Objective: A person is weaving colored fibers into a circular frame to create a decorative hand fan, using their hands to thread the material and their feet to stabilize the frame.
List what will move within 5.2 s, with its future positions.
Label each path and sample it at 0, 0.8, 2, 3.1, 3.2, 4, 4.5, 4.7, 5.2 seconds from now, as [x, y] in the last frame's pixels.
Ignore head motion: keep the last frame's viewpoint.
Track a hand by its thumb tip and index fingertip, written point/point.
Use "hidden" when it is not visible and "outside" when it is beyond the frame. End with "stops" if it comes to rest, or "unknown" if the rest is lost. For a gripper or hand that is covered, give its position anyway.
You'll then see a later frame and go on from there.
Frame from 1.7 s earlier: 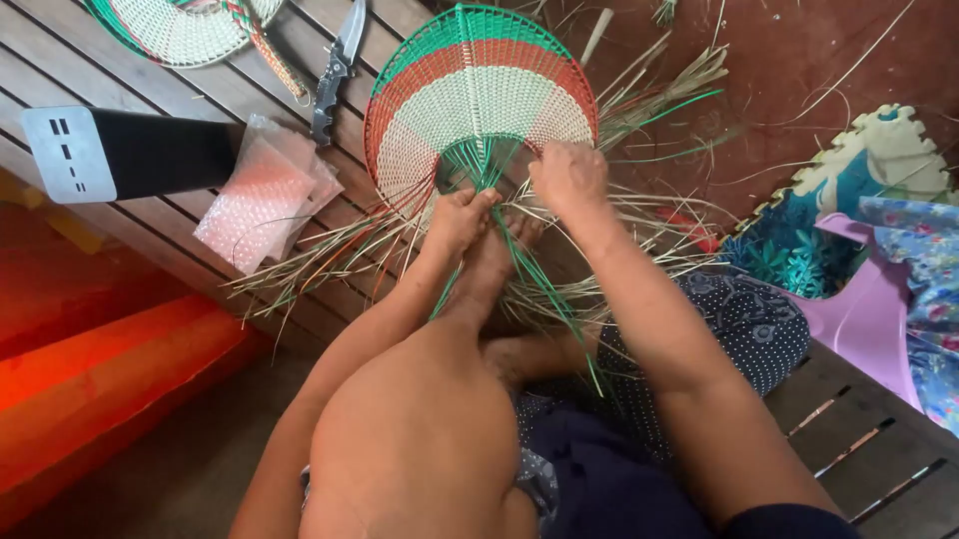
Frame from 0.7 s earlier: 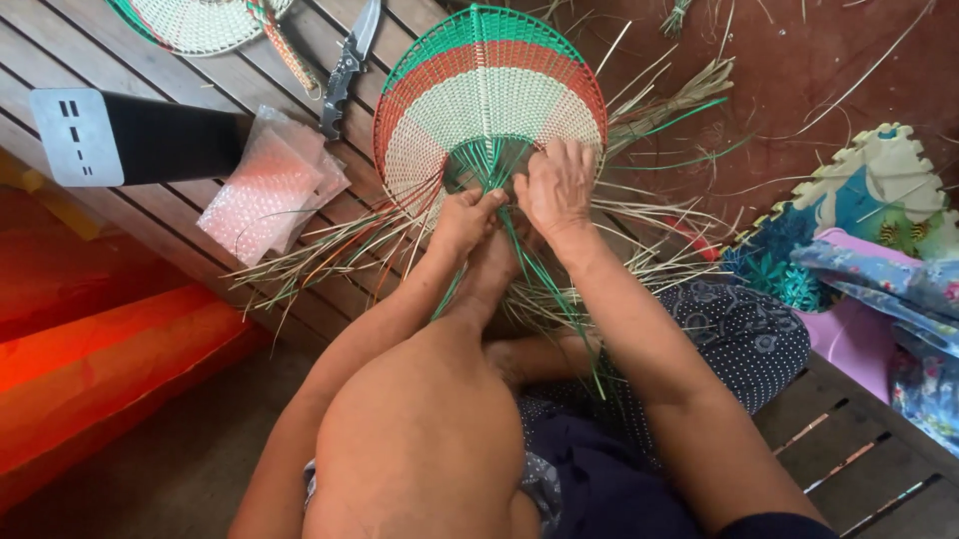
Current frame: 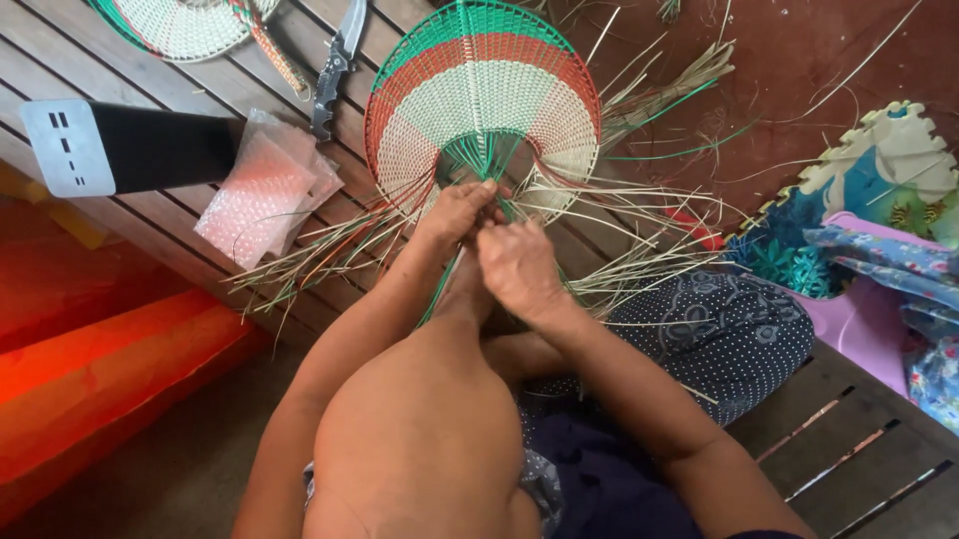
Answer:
left hand: [493, 180]/[505, 193] [494, 192]/[500, 202] [498, 192]/[495, 216] [498, 196]/[497, 217] [491, 196]/[490, 215] [501, 191]/[497, 212] [498, 196]/[499, 212] [499, 213]/[498, 217] [497, 195]/[499, 208]
right hand: [482, 242]/[485, 245] [527, 156]/[551, 167] [555, 169]/[558, 170] [637, 146]/[643, 138] [629, 158]/[641, 117] [537, 214]/[556, 180] [515, 211]/[534, 211] [534, 211]/[545, 219] [531, 293]/[532, 295]

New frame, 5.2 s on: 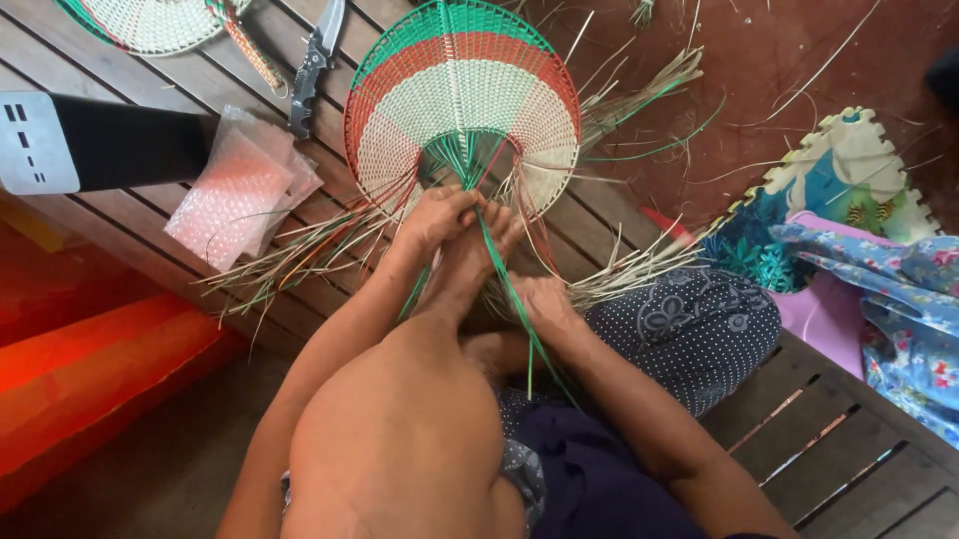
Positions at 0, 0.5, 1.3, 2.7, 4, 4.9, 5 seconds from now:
left hand: [478, 196]/[480, 208] [481, 192]/[478, 215] [473, 195]/[480, 210] [459, 202]/[464, 212] [385, 313]/[382, 303] [410, 183]/[413, 175] [408, 179]/[410, 175]
right hand: [513, 291]/[514, 294] [569, 145]/[564, 131] [695, 152]/[705, 148] [467, 209]/[461, 194] [456, 198]/[478, 189] stops

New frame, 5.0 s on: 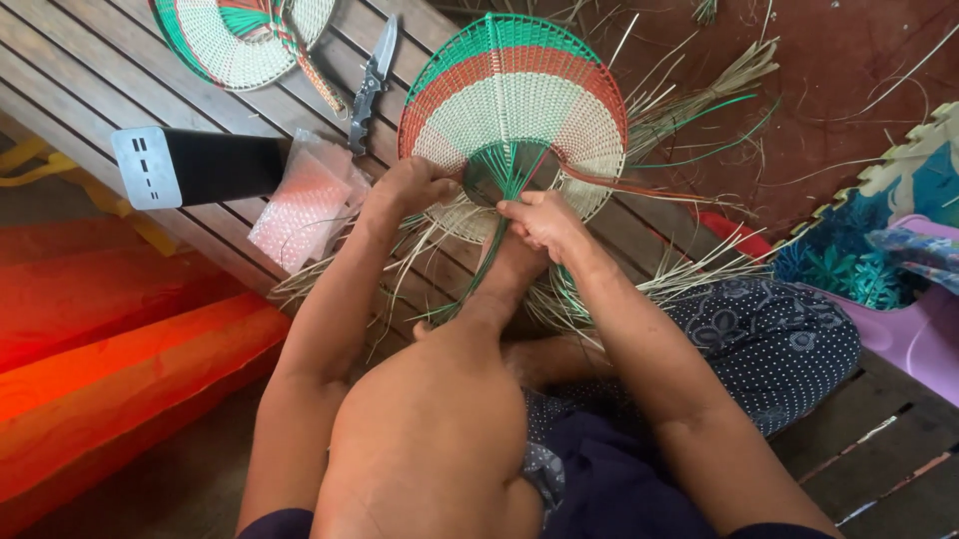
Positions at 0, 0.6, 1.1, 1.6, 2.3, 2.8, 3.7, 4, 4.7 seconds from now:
left hand: [452, 188]/[455, 184] [532, 255]/[523, 255] [394, 340]/[396, 327] [465, 222]/[453, 205] [354, 227]/[353, 181] [533, 228]/[517, 220] [516, 208]/[510, 223] [514, 207]/[505, 229] [512, 198]/[512, 235]
right hand: [500, 204]/[519, 198] [495, 210]/[503, 213] [508, 214]/[520, 215] [506, 211]/[520, 217] [509, 212]/[519, 214] [515, 216]/[517, 214] [614, 342]/[616, 355] [749, 450]/[744, 410] [522, 179]/[533, 207]

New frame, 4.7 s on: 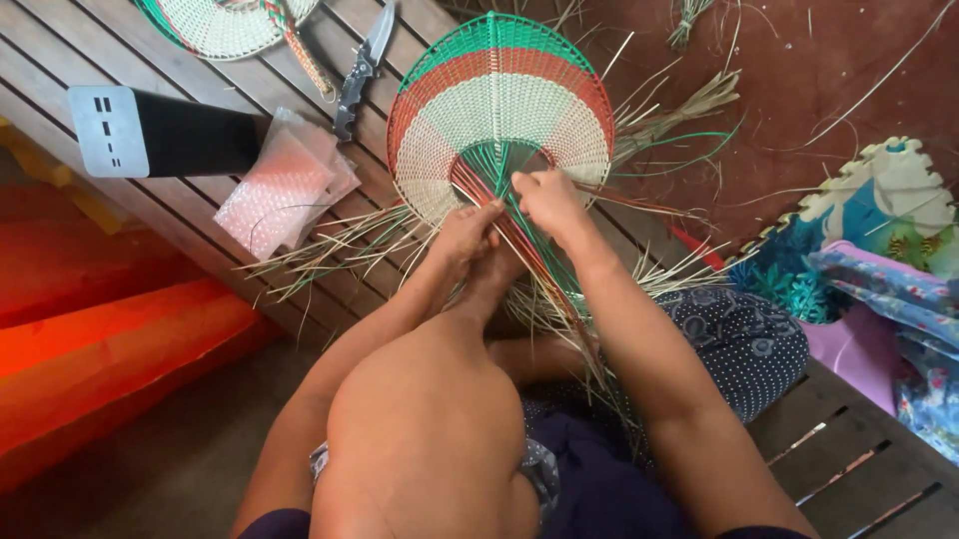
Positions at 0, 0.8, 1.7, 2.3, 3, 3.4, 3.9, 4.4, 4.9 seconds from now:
left hand: [503, 196]/[501, 232] [492, 187]/[499, 215] [509, 208]/[506, 222] [515, 205]/[511, 224] [512, 214]/[515, 199] [520, 196]/[526, 194] [525, 217]/[530, 196] [507, 209]/[509, 204] [497, 190]/[516, 206]
right hand: [513, 177]/[521, 205] [500, 175]/[526, 186] [512, 214]/[513, 213] [541, 239]/[541, 252] [467, 263]/[489, 272] [442, 259]/[462, 268] [506, 275]/[522, 292] [478, 270]/[499, 285] [526, 141]/[530, 143]

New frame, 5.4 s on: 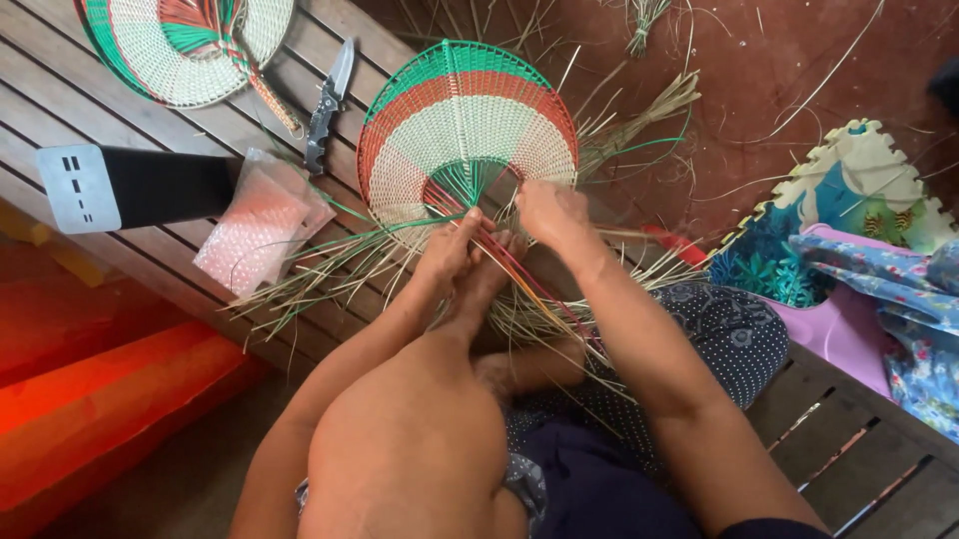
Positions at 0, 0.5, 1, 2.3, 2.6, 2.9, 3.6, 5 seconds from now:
left hand: [475, 207]/[493, 224] [478, 215]/[470, 235] [471, 245]/[476, 242] [467, 252]/[462, 257] [466, 252]/[473, 248] [468, 248]/[467, 247] [474, 255]/[479, 238] [477, 251]/[474, 268]
right hand: [520, 196]/[530, 208] [448, 307]/[451, 290] [507, 220]/[487, 203] [613, 217]/[602, 181] [482, 201]/[482, 194] [499, 218]/[496, 213] [481, 248]/[488, 253] [483, 239]/[488, 237]

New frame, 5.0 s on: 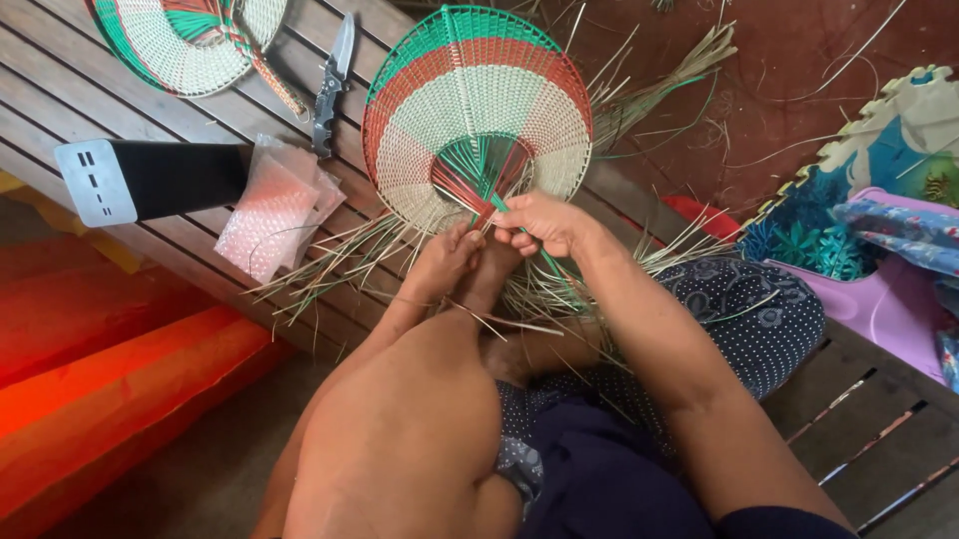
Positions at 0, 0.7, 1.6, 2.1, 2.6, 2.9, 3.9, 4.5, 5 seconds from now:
left hand: [483, 233]/[481, 251] [422, 325]/[418, 324] [469, 216]/[471, 213] [468, 225]/[470, 226] [484, 262]/[470, 270] [460, 251]/[466, 233] [484, 254]/[474, 257] [539, 227]/[552, 189] [497, 270]/[493, 227]
right hand: [489, 220]/[495, 218] [481, 212]/[504, 205] [486, 217]/[493, 213] [479, 212]/[501, 219] [479, 222]/[502, 229] [484, 209]/[493, 220] [460, 215]/[474, 225] [488, 248]/[486, 237] [491, 236]/[490, 237]

